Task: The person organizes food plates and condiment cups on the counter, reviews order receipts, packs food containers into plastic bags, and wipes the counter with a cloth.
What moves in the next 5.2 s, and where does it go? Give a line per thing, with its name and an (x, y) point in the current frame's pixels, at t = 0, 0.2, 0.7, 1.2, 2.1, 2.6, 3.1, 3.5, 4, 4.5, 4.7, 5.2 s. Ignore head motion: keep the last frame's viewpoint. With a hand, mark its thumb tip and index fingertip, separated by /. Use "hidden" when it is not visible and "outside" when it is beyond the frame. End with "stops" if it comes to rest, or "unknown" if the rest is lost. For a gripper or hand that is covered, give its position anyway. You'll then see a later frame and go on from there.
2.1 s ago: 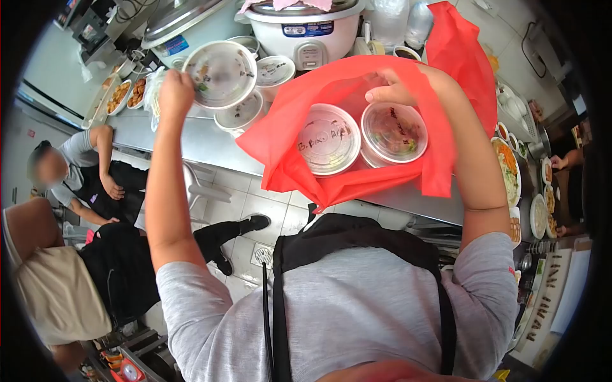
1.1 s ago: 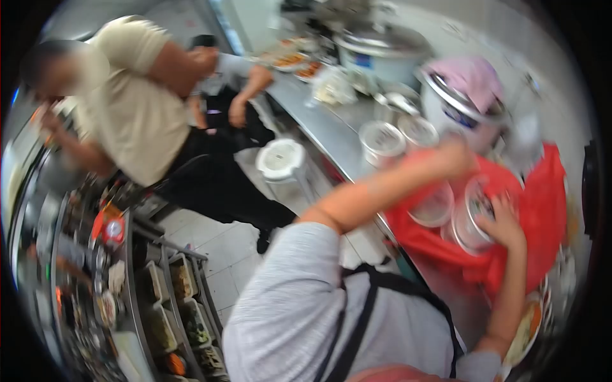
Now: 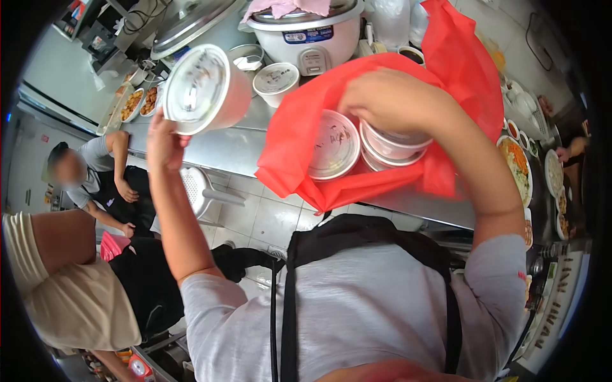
large lidded white food tub: (205, 90) (263, 90) (315, 128) (314, 124) (315, 126) (320, 117) (323, 123) stops
small lidded white food tub: (276, 82) (276, 82) (276, 82) (276, 82) (276, 82) (276, 82) (276, 82) (262, 70) (213, 64) outside outside (532, 41)
red carrier bag: (349, 138) (357, 147) (377, 138) (354, 121) (354, 125) (313, 127) (333, 137) stops
red carrier bag: (464, 67) (464, 67) (464, 67) (464, 67) (464, 67) (464, 67) (464, 67) (451, 66) (483, 105) (554, 124) (549, 129) (474, 111)
left hand: (175, 118)/(177, 100) (204, 123)/(212, 92) (273, 145)/(273, 119) (284, 145)/(278, 129) (266, 147)/(268, 144) (211, 73)/(212, 71) (284, 92)/(285, 93) (244, 99)/(247, 100) (186, 103)/(190, 106) outside unknown
right hand: (363, 110)/(351, 108) (321, 82)/(288, 68) (326, 63)/(313, 78) (328, 166)/(309, 149) (338, 165)/(338, 159) (329, 161)/(328, 152) (490, 107)/(494, 94) (477, 33)/(482, 19) (551, 112)/(549, 107) unknown

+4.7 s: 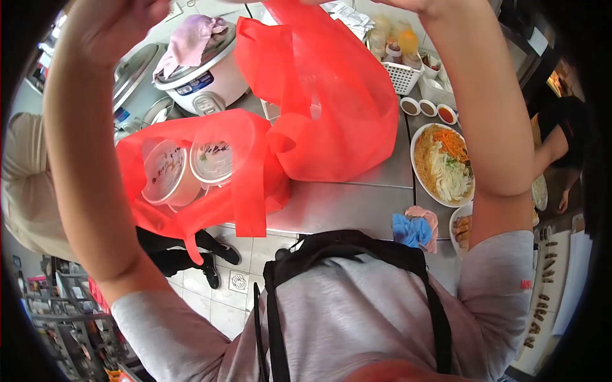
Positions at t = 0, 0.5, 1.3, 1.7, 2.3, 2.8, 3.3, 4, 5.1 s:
small lidded white food tub: (155, 16) (243, 4) (278, 68) hidden hidden hidden hidden hidden hidden
red carrier bag: (325, 100) (326, 113) (307, 110) (297, 101) (306, 90) (336, 84) (338, 88) (330, 104) (336, 110)
left hand: outside (277, 45)/(266, 47) outside outside (202, 1)/outside outside outside (296, 27)/(296, 10) (212, 111)/(214, 84)
right hand: outside outside (291, 87)/(280, 56) (294, 98)/(292, 103) (337, 48)/(330, 49) (398, 20)/(386, 13) outside unknown

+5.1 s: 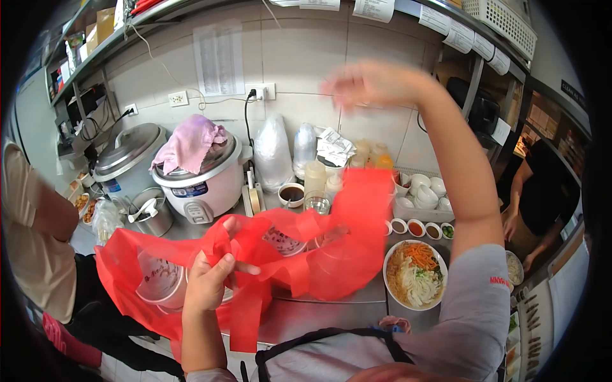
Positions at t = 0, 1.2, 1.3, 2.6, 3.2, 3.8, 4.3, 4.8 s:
red carrier bag: (172, 285) (172, 285) (172, 285) (203, 291) (205, 286) (207, 285) (212, 277) (212, 277)
red carrier bag: (320, 244) (300, 241) stops
left hand: (232, 255)/(229, 223) (153, 210)/(161, 197) (154, 212)/(162, 201) (223, 359)/(221, 360) (228, 356)/(231, 353) (252, 344)/(249, 322) (348, 339)/(353, 318) (383, 306)/(380, 299)
right hand: (340, 109)/(323, 96) (176, 226)/(178, 220) (172, 236)/(172, 225) (214, 331)/(213, 327) (212, 325)/(214, 325) (294, 303)/(307, 275) (403, 316)/(407, 316) (423, 352)/(424, 351)

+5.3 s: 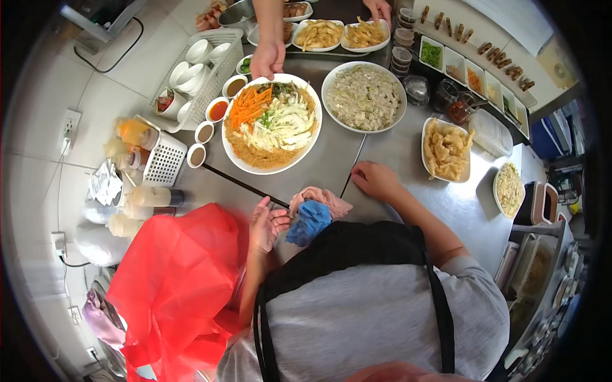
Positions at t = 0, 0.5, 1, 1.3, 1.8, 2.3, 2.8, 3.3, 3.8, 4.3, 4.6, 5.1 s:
round white bowl of fried rice: (363, 97) (365, 97) (337, 97) (312, 91) stops
wooden clothespin: hidden hidden hidden hidden hidden hidden hidden hidden hidden hidden (478, 90) (452, 115)
left hand: (263, 206)/(269, 198) (262, 206)/(269, 196) (263, 205)/(271, 196) (264, 205)/(271, 197) (264, 205)/(271, 198) (265, 205)/(270, 198) (277, 201)/(281, 204) (283, 164)/(281, 163) (371, 153)/(371, 148) (375, 156)/(373, 152) (396, 154)/(392, 145) (433, 173)/(428, 166)
right hand: (356, 178)/(358, 176) (384, 129)/(391, 124) (356, 122)/(361, 115) (332, 113)/(338, 105) (356, 151)/(353, 147) (348, 158)/(346, 157) (349, 158)/(348, 158) (358, 138)/(351, 132) (501, 92)/(496, 88) (509, 62)/(510, 65) (488, 88)/(487, 84) (469, 111)/(472, 107)

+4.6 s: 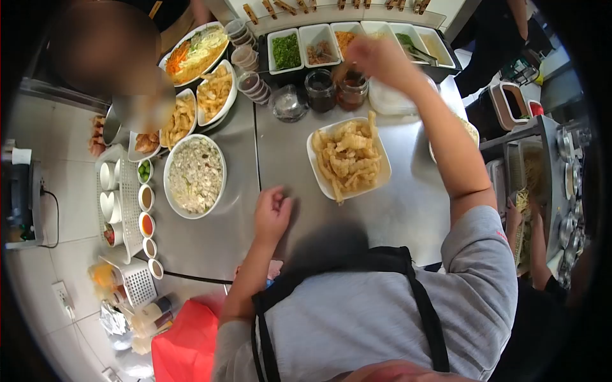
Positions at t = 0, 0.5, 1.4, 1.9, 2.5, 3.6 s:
wooden clothespin: (342, 71) (330, 118) stops
pink cloth: (274, 269) (274, 269) (274, 269) (274, 269) (274, 269) (417, 188)
left hand: (291, 200)/(282, 192) (337, 200)/(328, 196) (345, 195)/(348, 182) (340, 191)/(337, 185) (295, 228)/(282, 209) (306, 151)/(305, 149)
right hand: (353, 58)/(351, 52) (346, 103)/(351, 90) (368, 154)/(363, 144) (356, 161)/(351, 133) (373, 142)/(373, 128) (415, 160)/(414, 153)

